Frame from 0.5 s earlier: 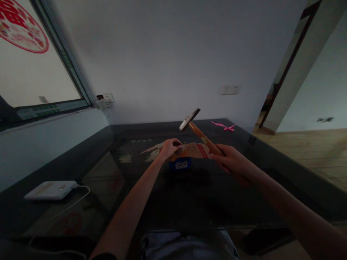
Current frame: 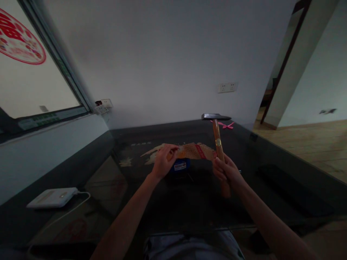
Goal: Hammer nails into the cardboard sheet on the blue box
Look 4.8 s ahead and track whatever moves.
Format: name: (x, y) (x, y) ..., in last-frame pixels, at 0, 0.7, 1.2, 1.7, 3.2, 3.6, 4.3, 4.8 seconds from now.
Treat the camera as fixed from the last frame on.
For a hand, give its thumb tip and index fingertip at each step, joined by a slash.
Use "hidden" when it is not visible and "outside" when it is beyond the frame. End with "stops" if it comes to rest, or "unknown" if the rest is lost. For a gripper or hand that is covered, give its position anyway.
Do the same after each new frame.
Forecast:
wooden-handled hammer: (219, 147) (216, 151) (217, 151) (216, 153) (212, 154) (205, 142) (200, 142) (200, 147)
small metal nail: hidden hidden (185, 177) (179, 143) (181, 146) (181, 146) stops
left hand: (177, 153)/(180, 150) (180, 178)/(182, 178) (182, 181)/(186, 181) (179, 140)/(178, 139) (180, 145)/(181, 144) stops
right hand: (215, 158)/(216, 158) (212, 160)/(214, 160) (212, 159)/(214, 160) (211, 160)/(213, 160) (207, 162)/(210, 162) (204, 157)/(207, 156) (208, 157)/(213, 156) (209, 160)/(212, 159)

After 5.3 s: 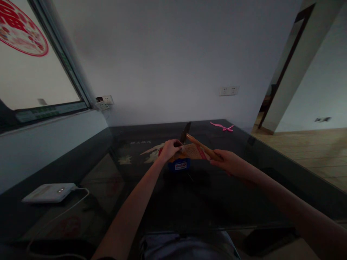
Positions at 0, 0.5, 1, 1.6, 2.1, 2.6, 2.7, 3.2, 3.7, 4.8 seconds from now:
wooden-handled hammer: (202, 146) (217, 152) (218, 153) (214, 154) (214, 156) (211, 156) (209, 154) (203, 146) (204, 143) (203, 146)
small metal nail: (190, 177) (190, 177) (193, 175) (196, 171) (184, 143) (184, 145) (184, 146) stops
left hand: (181, 147)/(182, 145) (182, 144)/(183, 138) (191, 181)/(192, 179) (192, 171)/(196, 171) (183, 142)/(184, 140) (183, 145)/(184, 142) stops

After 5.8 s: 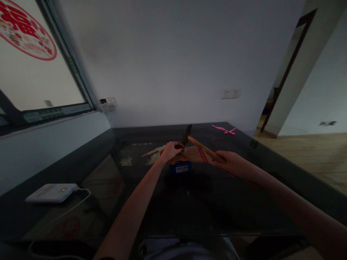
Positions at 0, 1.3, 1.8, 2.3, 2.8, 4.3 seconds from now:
wooden-handled hammer: (204, 148) (204, 148) (205, 146) (205, 145) (206, 148) (212, 148)

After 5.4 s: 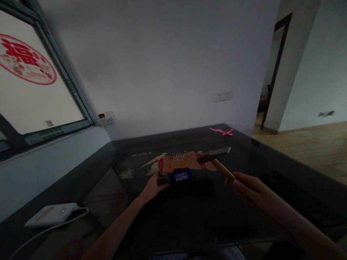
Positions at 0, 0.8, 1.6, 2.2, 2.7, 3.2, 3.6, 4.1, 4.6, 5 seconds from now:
wooden-handled hammer: (225, 171) (235, 192) (217, 174) (216, 170) stops
brown cardboard sheet with red print: (189, 160) (205, 153) (218, 147) stops
blue box: (179, 176) (197, 164) (208, 159) stops
left hand: (169, 183)/(165, 174) (193, 167)/(189, 156) (189, 166)/(188, 159) (198, 178)/(197, 166) (200, 175)/(198, 164) (198, 172)/(197, 166) (176, 155)/(184, 157) (171, 162)/(168, 157) (177, 162)/(179, 156) (178, 161)/(183, 159)
right hand: (229, 181)/(227, 186) (228, 194)/(228, 190) (212, 177)/(213, 173) (212, 173)/(212, 170) (213, 171)/(213, 168) (215, 169)/(214, 166) (183, 163)/(181, 162) (167, 176)/(166, 167) (169, 178)/(167, 168) (170, 176)/(168, 169)

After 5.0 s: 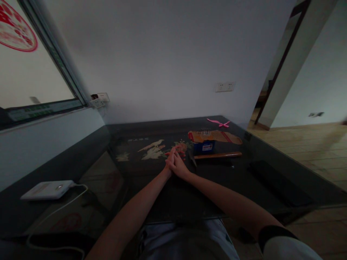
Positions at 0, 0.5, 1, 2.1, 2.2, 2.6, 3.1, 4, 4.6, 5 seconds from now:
right hand: (167, 160)/(165, 154) (167, 161)/(165, 154) (167, 161)/(165, 154) (167, 160)/(166, 154) (167, 160)/(166, 154) (168, 158)/(165, 154) (177, 148)/(172, 146) (173, 152)/(170, 149) (169, 156)/(165, 153) (163, 165)/(164, 154)

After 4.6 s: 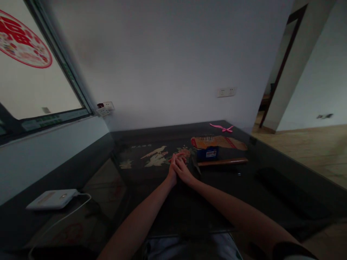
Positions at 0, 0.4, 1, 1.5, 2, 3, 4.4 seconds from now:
right hand: (172, 164)/(168, 160) (167, 173)/(167, 162) (168, 171)/(167, 165) stops

